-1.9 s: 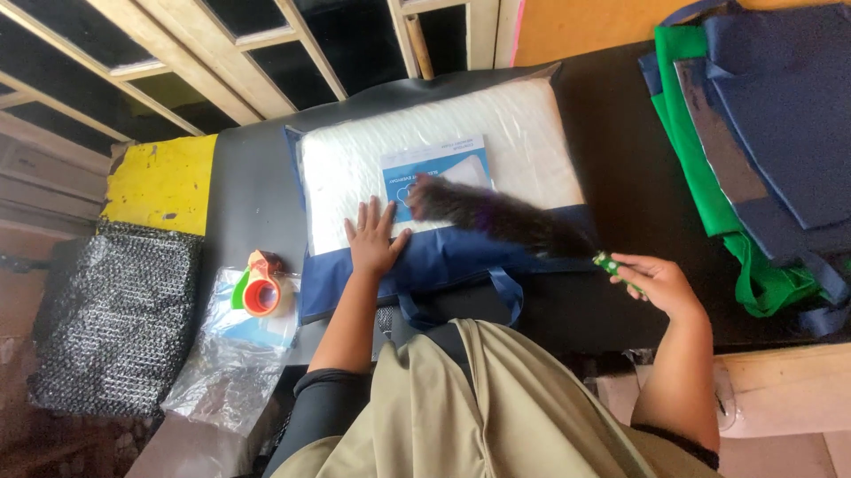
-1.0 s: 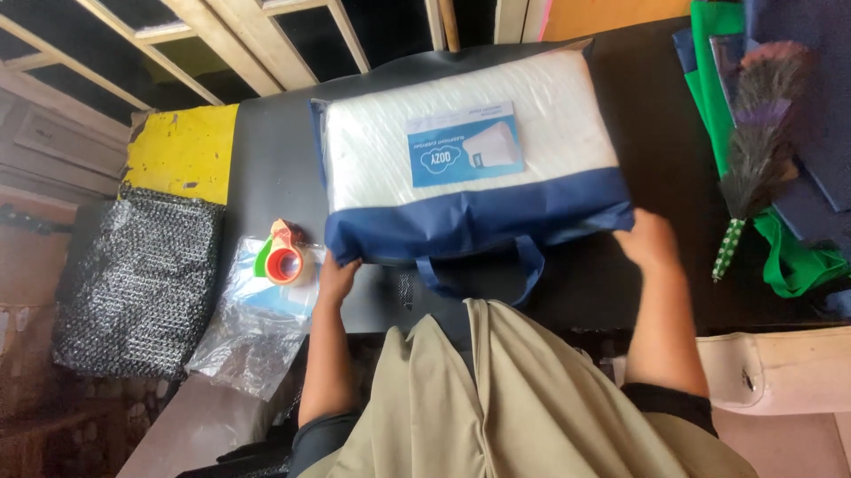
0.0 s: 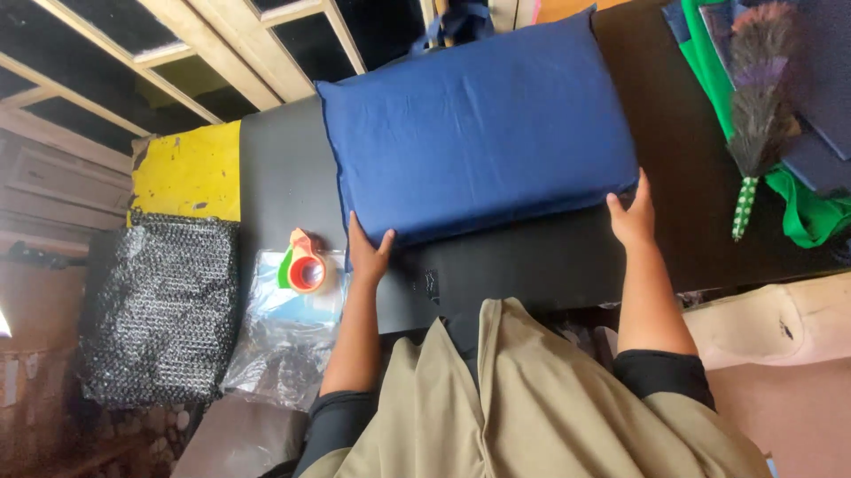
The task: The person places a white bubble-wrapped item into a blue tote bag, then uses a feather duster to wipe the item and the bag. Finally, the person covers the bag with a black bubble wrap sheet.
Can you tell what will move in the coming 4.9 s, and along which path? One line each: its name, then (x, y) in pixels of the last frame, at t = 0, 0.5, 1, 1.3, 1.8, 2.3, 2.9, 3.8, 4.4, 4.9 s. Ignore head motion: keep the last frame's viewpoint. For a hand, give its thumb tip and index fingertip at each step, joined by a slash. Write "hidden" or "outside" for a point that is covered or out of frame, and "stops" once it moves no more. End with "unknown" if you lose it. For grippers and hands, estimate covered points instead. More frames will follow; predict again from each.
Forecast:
blue tote bag with white pillow inside: (479, 133) (479, 137) (463, 141) stops
feather duster with green handle: (758, 119) (758, 119) (781, 111) (775, 69) (506, 126) (460, 140) (460, 157) (540, 50) (508, 70) (553, 50)
left hand: (394, 232)/(349, 209) (379, 247)/(350, 220) (405, 218)/(373, 189) (435, 192)/(406, 168) (423, 205)/(396, 184) (432, 200)/(397, 178) (432, 199)/(400, 197) (430, 199)/(396, 178) stops
right hand: (611, 194)/(642, 166) (581, 225)/(580, 218) (709, 216)/(749, 210) (703, 186)/(726, 184) (550, 145)/(541, 127) (544, 131)/(536, 122) (542, 138)/(537, 129) (597, 132)/(599, 116) (593, 140)/(593, 120) (631, 124)/(631, 107)

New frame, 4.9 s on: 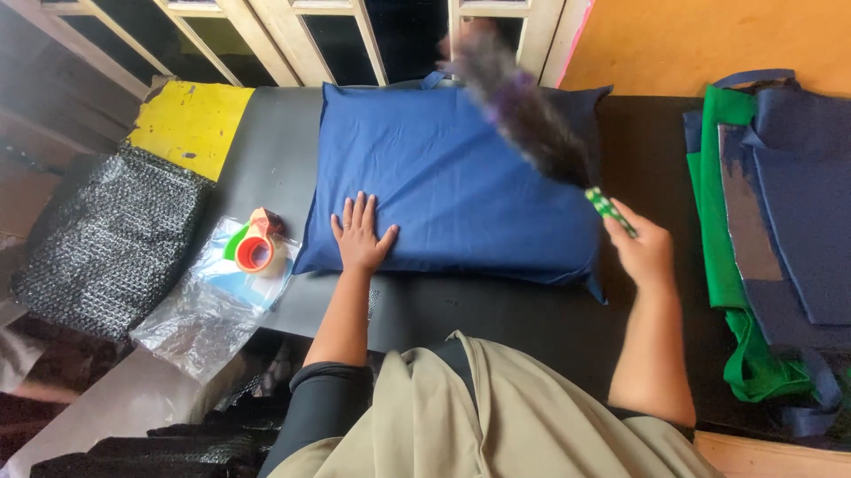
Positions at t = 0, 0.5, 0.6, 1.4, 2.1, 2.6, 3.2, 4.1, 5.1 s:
blue tote bag with white pillow inside: (455, 183) (455, 183) (455, 183) (455, 183) (455, 183) (459, 187) (756, 205) (681, 208) (657, 205)
feather duster with green handle: (539, 130) (651, 154) (616, 142) (511, 211) (802, 202) (802, 239) (802, 239) hidden hidden
black bubble wrap sheet: (112, 244) (112, 244) (112, 244) (112, 244) (112, 244) (112, 244) (112, 244) (112, 244) (74, 229)
left hand: (397, 228)/(373, 197) (394, 226)/(371, 197) (394, 226)/(371, 197) (394, 230)/(373, 198) (357, 222)/(334, 205) (350, 226)/(314, 217) (572, 273)/(566, 223) (296, 325)/(291, 319) (104, 287)/(88, 297)
right hand: (606, 222)/(613, 205) (684, 247)/(694, 233) (674, 255)/(682, 239) (622, 271)/(623, 255) (759, 289)/(784, 296) (558, 282)/(588, 249) outside (654, 263)/(692, 238) (427, 249)/(443, 226)

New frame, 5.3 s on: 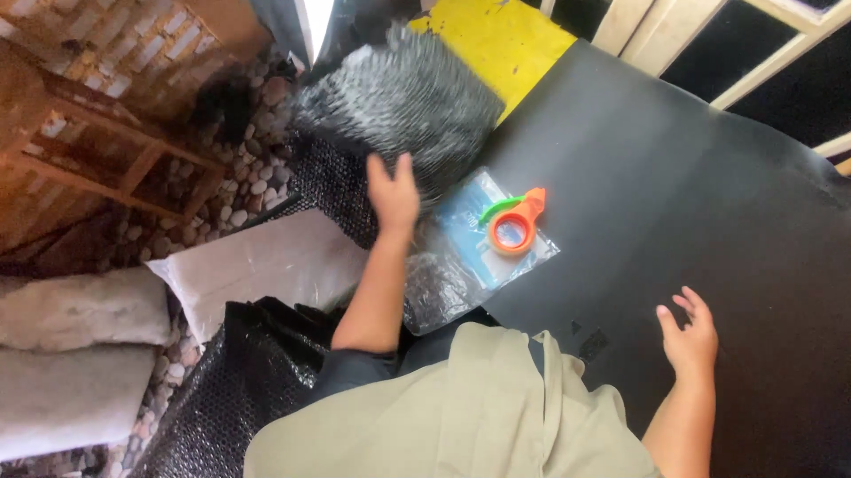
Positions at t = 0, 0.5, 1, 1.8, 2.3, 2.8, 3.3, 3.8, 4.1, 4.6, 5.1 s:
black bubble wrap sheet: (396, 106) (736, 208) (713, 297) (721, 272) (827, 335) outside (785, 257) (752, 292) (695, 197) (682, 198) (797, 291)
black bubble wrap sheet: (339, 179) (339, 179) (385, 121) (420, 137) stops
left hand: (403, 157)/(392, 152) (630, 271)/(631, 233) (375, 146)/(367, 140) (579, 255)/(579, 233) (603, 292)/(601, 273) (641, 323)/(626, 292) (566, 239)/(558, 219) (594, 239)/(581, 235) (546, 159)/(524, 157) (514, 185)/(507, 173) (501, 167)/(495, 174)
right hand: (664, 310)/(683, 290) (692, 291)/(661, 276) (686, 361)/(720, 364) (671, 357)/(731, 337) outside/(827, 406) outside (755, 259)/(792, 221) (695, 351)/(752, 346) (679, 369)/(698, 364) (734, 287)/(748, 282) outside

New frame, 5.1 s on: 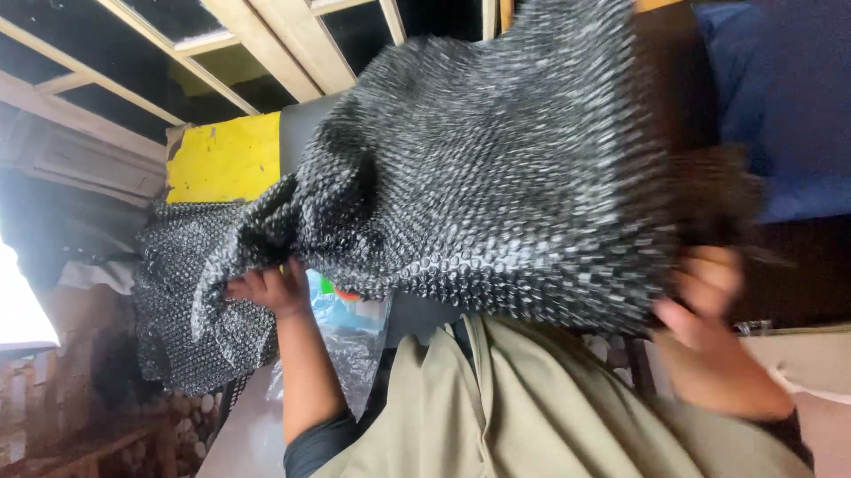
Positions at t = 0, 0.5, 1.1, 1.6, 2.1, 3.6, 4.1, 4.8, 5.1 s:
black bubble wrap sheet: (472, 179) (448, 193) (426, 187) (435, 181) (503, 187) (402, 175) (417, 183) (403, 184) (404, 185)
left hand: (293, 249)/(286, 262) (317, 290)/(313, 276) (266, 220)/(253, 222) (176, 266)/(150, 259) (385, 297)/(364, 269) (158, 216)/(133, 180) (219, 194)/(215, 226) (206, 201)/(168, 164) (329, 241)/(293, 202)
right hand: (633, 260)/(649, 250) (593, 271)/(588, 254) (580, 202)/(582, 192) (740, 169)/(756, 155) (655, 215)/(667, 175) (472, 199)/(483, 161) (486, 200)/(493, 166) stops

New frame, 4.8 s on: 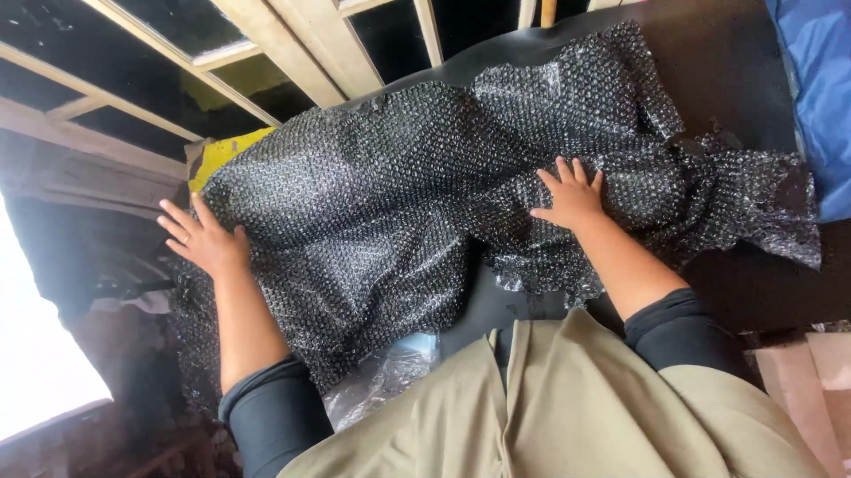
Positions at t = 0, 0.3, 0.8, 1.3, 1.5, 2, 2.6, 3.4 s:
blue tote bag with white pillow inside: (820, 104) (820, 104) (820, 104) (820, 104) (820, 104) (820, 104) (820, 104) outside
black bubble wrap sheet: (445, 199) (444, 198) (456, 207) (465, 234) (464, 227) (462, 229) (499, 202) (528, 184)
left hand: (239, 232)/(198, 198) (376, 270)/(337, 233) (398, 314)/(414, 289) (391, 297)/(381, 306) (414, 276)/(399, 275) (557, 280)/(531, 220) (535, 247)/(488, 206) (741, 253)/(732, 204)
right hand: (532, 211)/(539, 172) (532, 205)/(539, 168) (587, 295)/(586, 276) (618, 294)/(607, 281) (732, 187)/(744, 179) (661, 160)/(663, 153) (811, 75)/(831, 61) outside

